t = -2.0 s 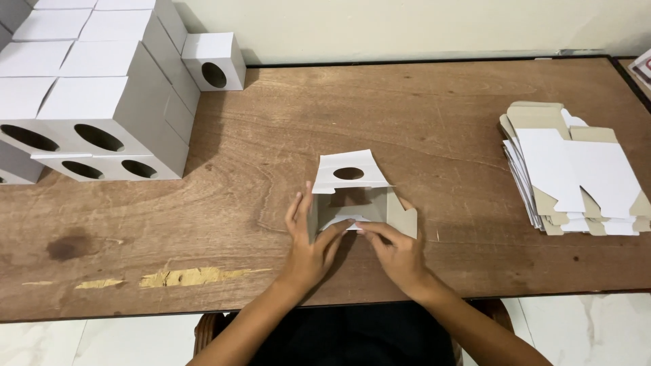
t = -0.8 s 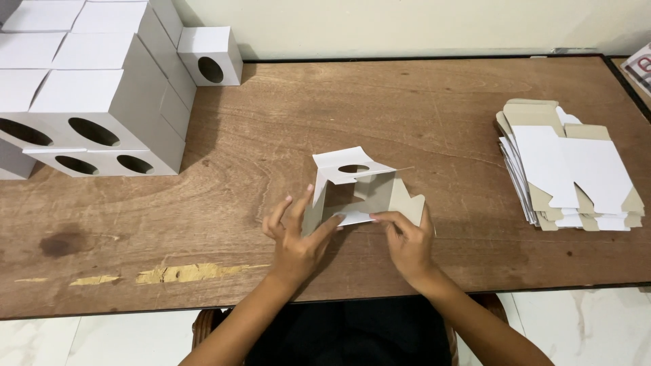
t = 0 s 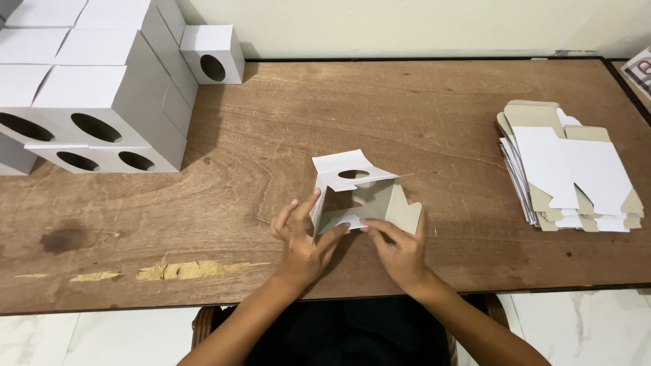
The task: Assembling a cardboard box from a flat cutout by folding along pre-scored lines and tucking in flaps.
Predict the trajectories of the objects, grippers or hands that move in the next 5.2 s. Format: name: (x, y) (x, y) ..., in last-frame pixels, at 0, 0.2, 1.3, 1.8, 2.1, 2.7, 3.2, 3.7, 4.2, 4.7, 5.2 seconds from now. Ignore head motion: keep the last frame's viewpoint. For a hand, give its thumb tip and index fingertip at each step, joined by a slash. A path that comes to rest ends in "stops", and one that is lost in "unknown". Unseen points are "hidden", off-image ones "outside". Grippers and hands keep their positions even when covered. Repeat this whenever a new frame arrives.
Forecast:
white cardboard box with oval window: (354, 197) (355, 197) (357, 198) (354, 187) (352, 186) (362, 184) (355, 186) (350, 188) (353, 197) (358, 190) (358, 187)
left hand: (345, 230)/(342, 228) (347, 231)/(341, 229) (349, 228)/(348, 220) (332, 219)/(309, 186) (338, 223)/(304, 183) (344, 228)/(347, 208) (331, 221)/(341, 216) (330, 220)/(343, 206) (350, 230)/(350, 220) (337, 223)/(338, 220) (334, 219)/(336, 218)
right hand: (369, 223)/(364, 225) (371, 220)/(367, 226) (374, 223)/(361, 229) (389, 216)/(407, 190) (383, 214)/(405, 182) (393, 216)/(402, 198) (391, 218)/(380, 208) (372, 231)/(368, 216) (369, 232)/(362, 227) (370, 225)/(368, 221) (372, 218)/(371, 217)

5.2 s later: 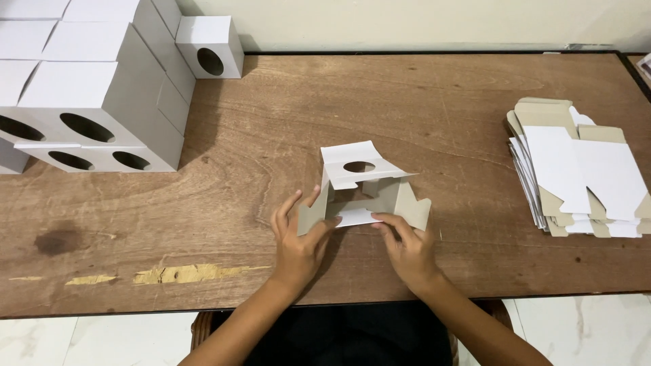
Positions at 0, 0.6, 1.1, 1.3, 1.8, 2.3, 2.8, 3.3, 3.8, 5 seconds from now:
white cardboard box with oval window: (361, 190) (361, 195) (361, 191) (360, 190) (358, 193) (356, 192) (353, 196) (361, 195) (368, 195) (344, 187)
left hand: (336, 224)/(339, 223) (341, 233)/(345, 231) (341, 226)/(341, 223) (340, 226)/(338, 227) (343, 229)/(352, 226) (334, 234)/(351, 249) (335, 230)/(340, 215) (332, 227)/(352, 222) (332, 233)/(356, 227) (332, 218)/(341, 213)
right hand: (376, 223)/(374, 222) (382, 224)/(376, 225) (377, 226)/(387, 202) (374, 224)/(376, 208) (381, 228)/(379, 229) (373, 223)/(380, 209) (383, 235)/(387, 228) (405, 223)/(402, 225) (413, 236)/(414, 223) (380, 225)/(369, 215)

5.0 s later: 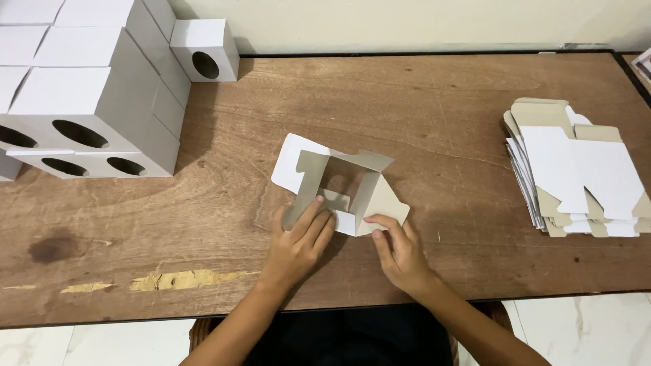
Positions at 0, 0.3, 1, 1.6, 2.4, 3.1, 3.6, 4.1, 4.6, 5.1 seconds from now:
white cardboard box with oval window: (341, 191) (344, 192) (344, 199) (347, 198) (341, 205) stops
left hand: (329, 223)/(338, 218) (339, 232)/(348, 226) (340, 233)/(345, 229) (340, 233)/(341, 233) (345, 245)/(337, 241) (346, 251)/(345, 242) (350, 247)/(348, 238) stops
right hand: (377, 229)/(366, 218) (366, 238)/(362, 228) (369, 239)/(369, 239) (372, 240)/(370, 240) (362, 246)/(363, 240) (365, 243)/(360, 240) (359, 247)/(359, 237) stops

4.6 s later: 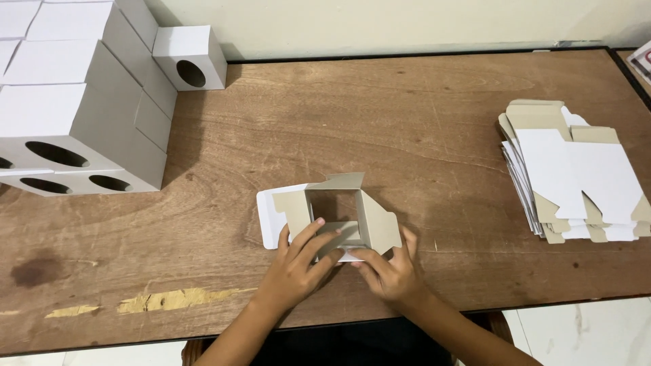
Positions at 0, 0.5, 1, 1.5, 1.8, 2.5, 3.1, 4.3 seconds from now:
white cardboard box with oval window: (336, 220) (335, 222) (334, 220) (334, 214) (335, 222) (329, 214) (339, 208) (336, 204)
left hand: (340, 258)/(340, 252) (339, 260)/(341, 256) (339, 255)/(340, 257) (344, 282)/(347, 281) (347, 289)/(350, 286) (335, 250)/(333, 271) (294, 278)/(283, 268) (330, 246)/(312, 226)
right hand: (353, 261)/(353, 251) (348, 262)/(349, 254) (351, 264)/(350, 251) (356, 252)/(349, 232) (358, 253)/(361, 264) (356, 256)/(376, 232) (346, 261)/(393, 212) (341, 261)/(394, 225)

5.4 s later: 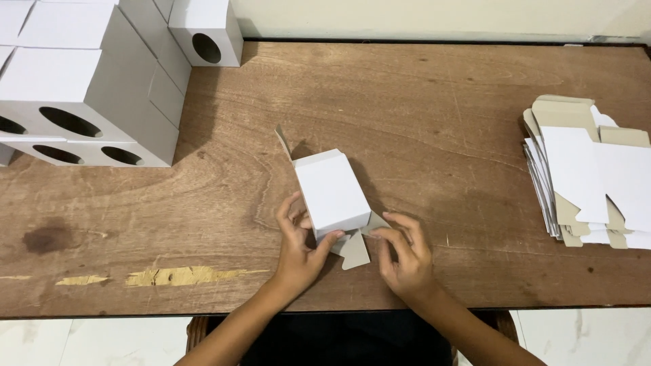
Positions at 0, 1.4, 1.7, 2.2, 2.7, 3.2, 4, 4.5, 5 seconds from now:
white cardboard box with oval window: (333, 199) (346, 201) (349, 201) (345, 208) (348, 230) (346, 239) (349, 222) (352, 211) (359, 215)
left hand: (342, 234)/(299, 195) (345, 243)/(310, 192) (348, 242)/(313, 188) (339, 233)/(307, 187) (332, 233)/(310, 194) (336, 232)/(329, 199) (345, 242)/(326, 201) (352, 249)/(330, 203) (355, 253)/(339, 213)
right hand: (383, 233)/(375, 230) (379, 241)/(384, 239) (376, 246)/(383, 243) (379, 263)/(372, 236) (393, 253)/(417, 193) (382, 233)/(386, 196) (378, 246)/(384, 243) (371, 248)/(386, 241) (363, 251)/(391, 251)

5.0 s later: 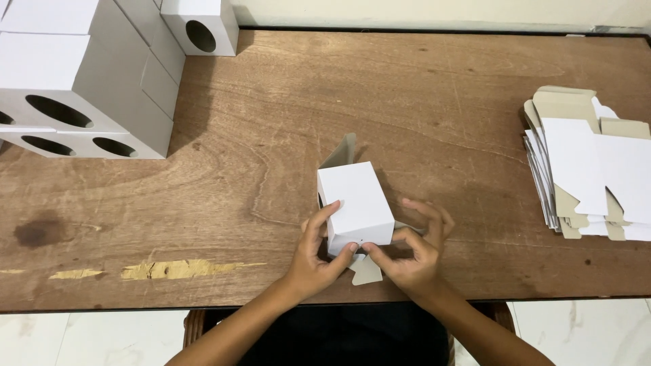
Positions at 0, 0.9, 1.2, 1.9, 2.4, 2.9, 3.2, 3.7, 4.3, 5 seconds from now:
white cardboard box with oval window: (357, 208) (357, 206) (358, 207) (353, 204) (342, 198) (328, 190) (330, 191) (346, 197) stops
left hand: (353, 246)/(336, 206) (356, 246)/(338, 200) (355, 247)/(338, 201) (349, 237)/(327, 193) (335, 226)/(295, 183) (335, 225)/(280, 179) (334, 227)/(285, 183) (348, 241)/(306, 185) (354, 247)/(309, 189) (353, 245)/(313, 189)
right hand: (361, 244)/(390, 244) (371, 237)/(393, 239) (371, 235)/(392, 237) (376, 232)/(387, 241) (371, 236)/(378, 235) (395, 225)/(376, 212) (371, 237)/(370, 218) (366, 229)/(369, 232) (363, 231)/(371, 233) (362, 227)/(376, 243)

